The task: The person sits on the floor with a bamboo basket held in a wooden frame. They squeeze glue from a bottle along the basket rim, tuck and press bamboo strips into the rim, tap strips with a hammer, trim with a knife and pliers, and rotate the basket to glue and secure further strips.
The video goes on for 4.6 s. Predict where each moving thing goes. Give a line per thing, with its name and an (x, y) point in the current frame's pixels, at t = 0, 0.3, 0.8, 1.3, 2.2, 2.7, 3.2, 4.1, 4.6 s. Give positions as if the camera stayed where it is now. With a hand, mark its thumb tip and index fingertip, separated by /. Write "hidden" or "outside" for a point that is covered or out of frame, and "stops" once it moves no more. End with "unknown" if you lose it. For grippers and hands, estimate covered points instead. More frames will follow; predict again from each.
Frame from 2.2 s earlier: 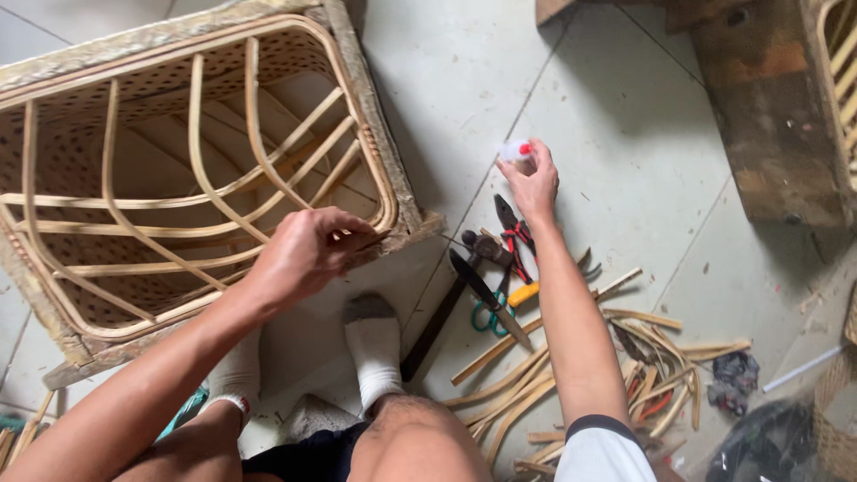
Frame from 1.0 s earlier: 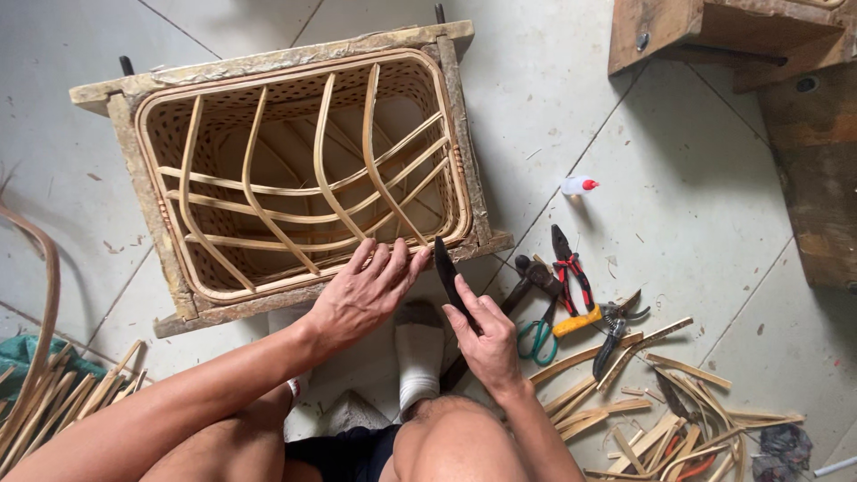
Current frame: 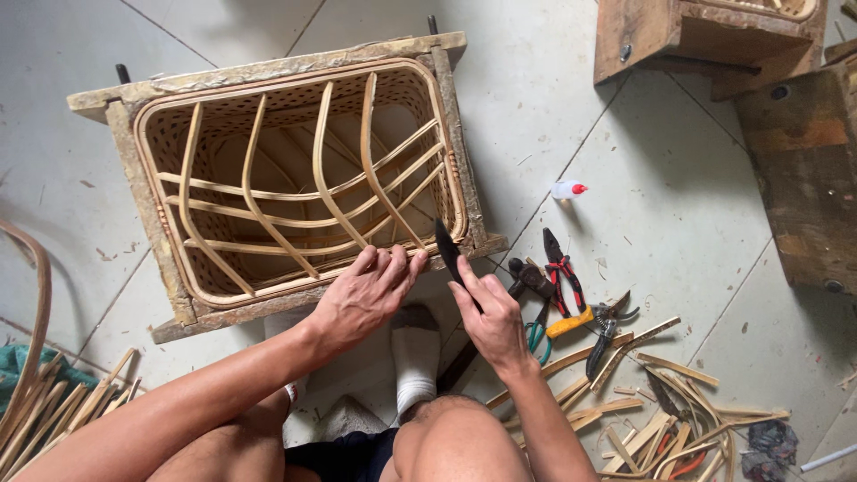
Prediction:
bamboo basket in pale wooden frame: (303, 185) (303, 185) (303, 185) (303, 185) (315, 181) (313, 167) (318, 183) (278, 197) (278, 192)
knife with dark blade and wooden handle: (453, 261) (529, 228) (526, 270) (522, 233) (503, 221) stops
dark ball-peen hammer: (509, 297) (509, 297) (509, 297) (509, 297) (525, 282) (505, 245) (480, 197) (243, 97) (282, 67)
left hand: (390, 287)/(419, 247) (390, 286)/(419, 246) (367, 271)/(379, 246) (160, 217)/(114, 188) (201, 249)/(160, 218) (205, 232)/(145, 203) (218, 248)/(180, 229) (195, 280)/(147, 253) (203, 276)/(141, 246)
right hand: (456, 288)/(461, 257) (509, 257)/(527, 229) (544, 264)/(545, 247) (527, 252)/(546, 230) (540, 266)/(560, 259) unknown

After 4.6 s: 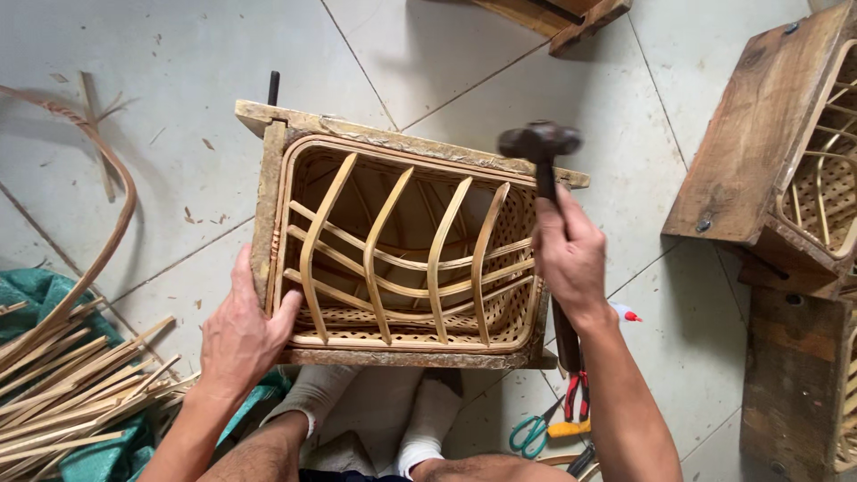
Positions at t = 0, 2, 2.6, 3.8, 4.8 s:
bamboo basket in pale wooden frame: (408, 248) (410, 240) (365, 252) (392, 252) (384, 256)
small glue bottle with red cap: (624, 313) (624, 313) (615, 320) (513, 186) (544, 191)
dark ball-peen hammer: (546, 187) (484, 410) stops
left hand: (291, 297)/(241, 245) (263, 259)/(258, 231) (183, 267)/(198, 264) (254, 290)/(232, 255) (248, 289)/(226, 254)
right hand: (540, 207)/(537, 177) (500, 332)/(520, 319) (596, 312)/(617, 314) (524, 215)/(529, 172) (555, 209)/(559, 179)

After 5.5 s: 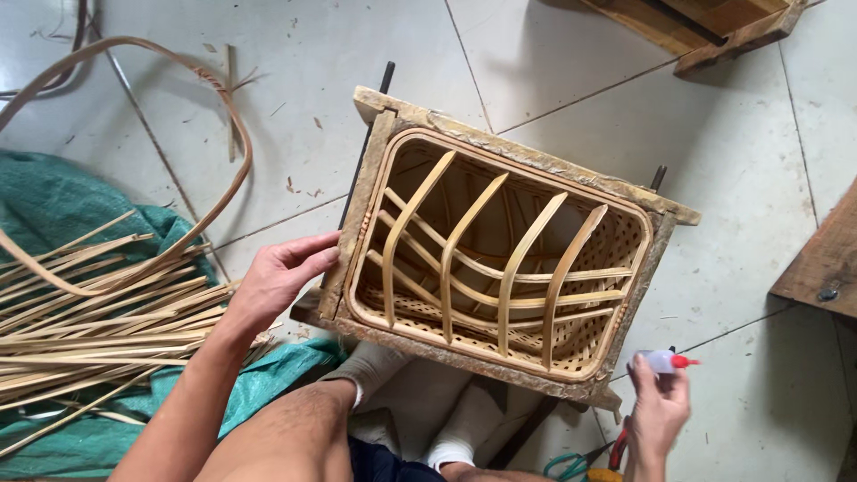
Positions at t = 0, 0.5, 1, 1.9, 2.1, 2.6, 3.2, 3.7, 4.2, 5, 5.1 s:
small glue bottle with red cap: (662, 361) (629, 360) (630, 370) (667, 402) (593, 427) (470, 383) (458, 377) (506, 398) (499, 394) (641, 379) (635, 366)
left hand: (331, 258)/(341, 240) (356, 355)/(353, 318) (347, 347)/(385, 337) (354, 348)/(314, 281) (367, 334)/(307, 268) (378, 327)/(327, 268) (375, 333)/(327, 269) (360, 333)/(319, 270) (352, 337)/(303, 264) (344, 343)/(321, 287) (338, 330)/(320, 288)
right hand: (643, 361)/(654, 356) (614, 368)/(640, 360) (597, 430)/(631, 423) (638, 384)/(660, 383) (573, 428)/(605, 412) (480, 398)/(480, 362) (479, 395)/(474, 360) (519, 414)/(520, 380) (514, 410)/(515, 378) (625, 367)/(641, 370) (620, 355)/(642, 358)

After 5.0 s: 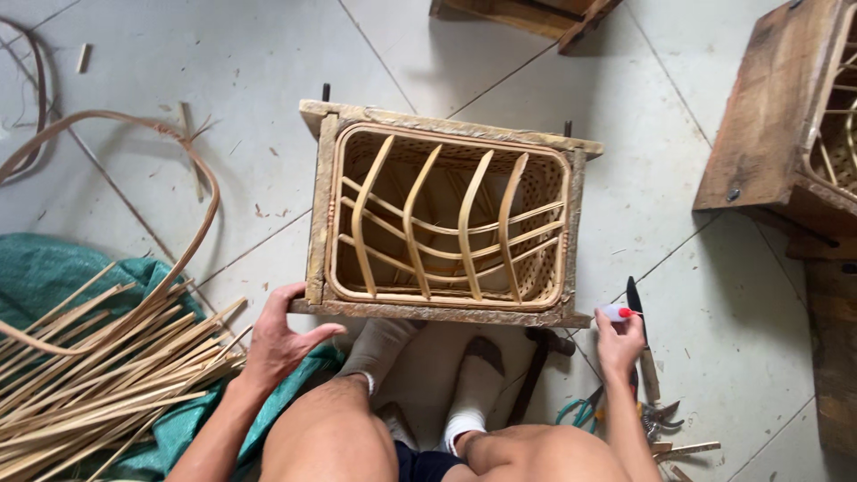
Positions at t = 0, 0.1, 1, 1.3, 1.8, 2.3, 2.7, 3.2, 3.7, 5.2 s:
bamboo basket in pale wooden frame: (449, 218) (445, 219) (410, 200) (288, 78) (320, 56) stops
bamboo basket in reddish-brown wooden frame: (790, 120) (790, 120) (790, 120) (790, 120) (790, 120) (790, 120) (831, 144) (751, 129) (741, 159) (586, 232)
small glue bottle with red cap: (615, 313) (607, 305) (593, 298) (593, 298) (593, 298) (593, 298) (593, 298) (593, 298) (593, 298) hidden
left hand: (341, 330)/(310, 284) (333, 320)/(309, 287) (273, 284)/(245, 245) (288, 190)/(242, 178) unknown
right hand: (599, 308)/(613, 307) (592, 299)/(612, 297) (527, 310)/(534, 276) (381, 238)/(399, 214) (397, 254)/(407, 206) (716, 199)/(750, 188) (723, 170)/(761, 170) (642, 238)/(670, 232) (642, 290)/(665, 274) (548, 299)/(571, 298)

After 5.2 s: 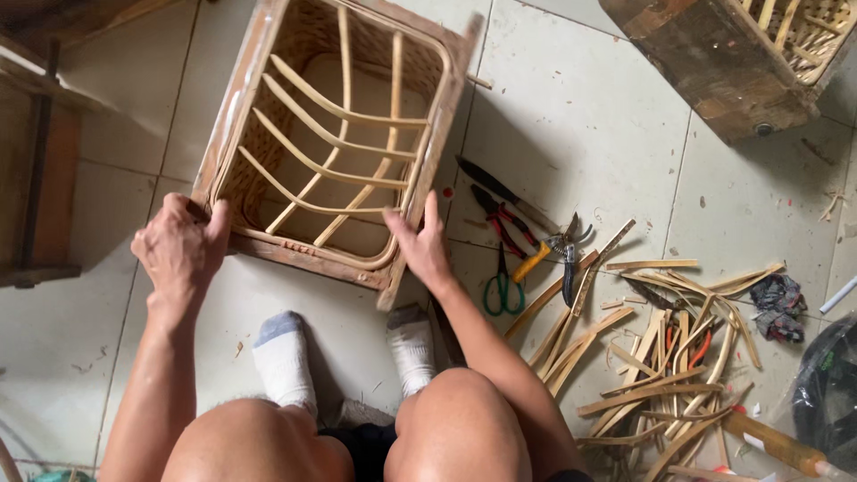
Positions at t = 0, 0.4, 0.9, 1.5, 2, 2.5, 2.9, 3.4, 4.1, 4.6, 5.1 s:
bamboo basket in reddish-brown wooden frame: (335, 134) (337, 156) (338, 178) (326, 174) (329, 177) (325, 164) (338, 162) (335, 148) (319, 129) stops
dark ball-peen hammer: (446, 328) (461, 271) (472, 276) (516, 299) (475, 283) (486, 237) (448, 279) (329, 284) (244, 190) (236, 136) (214, 44)
left hand: (222, 203)/(195, 212) (268, 249)/(240, 267) (317, 297)/(327, 260) (301, 305)/(342, 268) (299, 306)/(341, 270) (307, 303)/(323, 265) (275, 265)/(258, 230) (241, 257)/(261, 241) (222, 260)/(262, 244) (281, 247)/(265, 225) (277, 252)/(263, 230)
right hand: (392, 211)/(429, 188) (448, 271)/(449, 261) (463, 284)/(478, 274) (524, 318)/(523, 309) (491, 300)/(490, 279) (490, 262)/(490, 236) (459, 295)/(452, 264) (367, 301)/(344, 263) (297, 206)/(283, 175) (285, 161)/(276, 134) (289, 97)/(275, 65)

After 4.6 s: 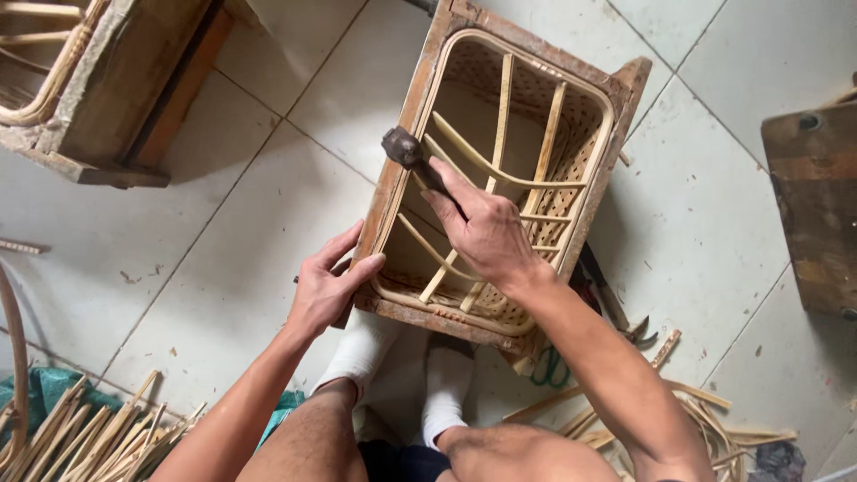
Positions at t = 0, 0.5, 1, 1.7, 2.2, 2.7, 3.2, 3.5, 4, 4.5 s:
bamboo basket in reddish-brown wooden frame: (493, 181) (483, 185) (483, 185) (476, 185) (479, 179) (482, 195) (493, 182) (486, 177) (478, 180) (478, 184)
dark ball-peen hammer: (428, 177) (479, 106) (547, 78) (652, 132) (602, 262) (541, 377) (389, 312) (416, 288) (528, 406) (501, 378)
left hand: (376, 262)/(362, 226) (370, 265)/(358, 230) (396, 329)/(402, 282) (386, 320)/(393, 288) (360, 281)/(341, 227) (362, 272)/(348, 230) (302, 248)/(339, 230) (318, 242)/(345, 230) (376, 142)/(377, 130) (411, 50)/(407, 26)
right hand: (434, 194)/(432, 158) (480, 143)/(478, 100) (543, 109)/(536, 82) (644, 139)/(637, 123) (598, 271)/(597, 246) (532, 396)/(546, 368) (401, 329)/(400, 286) (432, 315)/(430, 273) (466, 429)/(452, 417) (516, 361)/(510, 351)

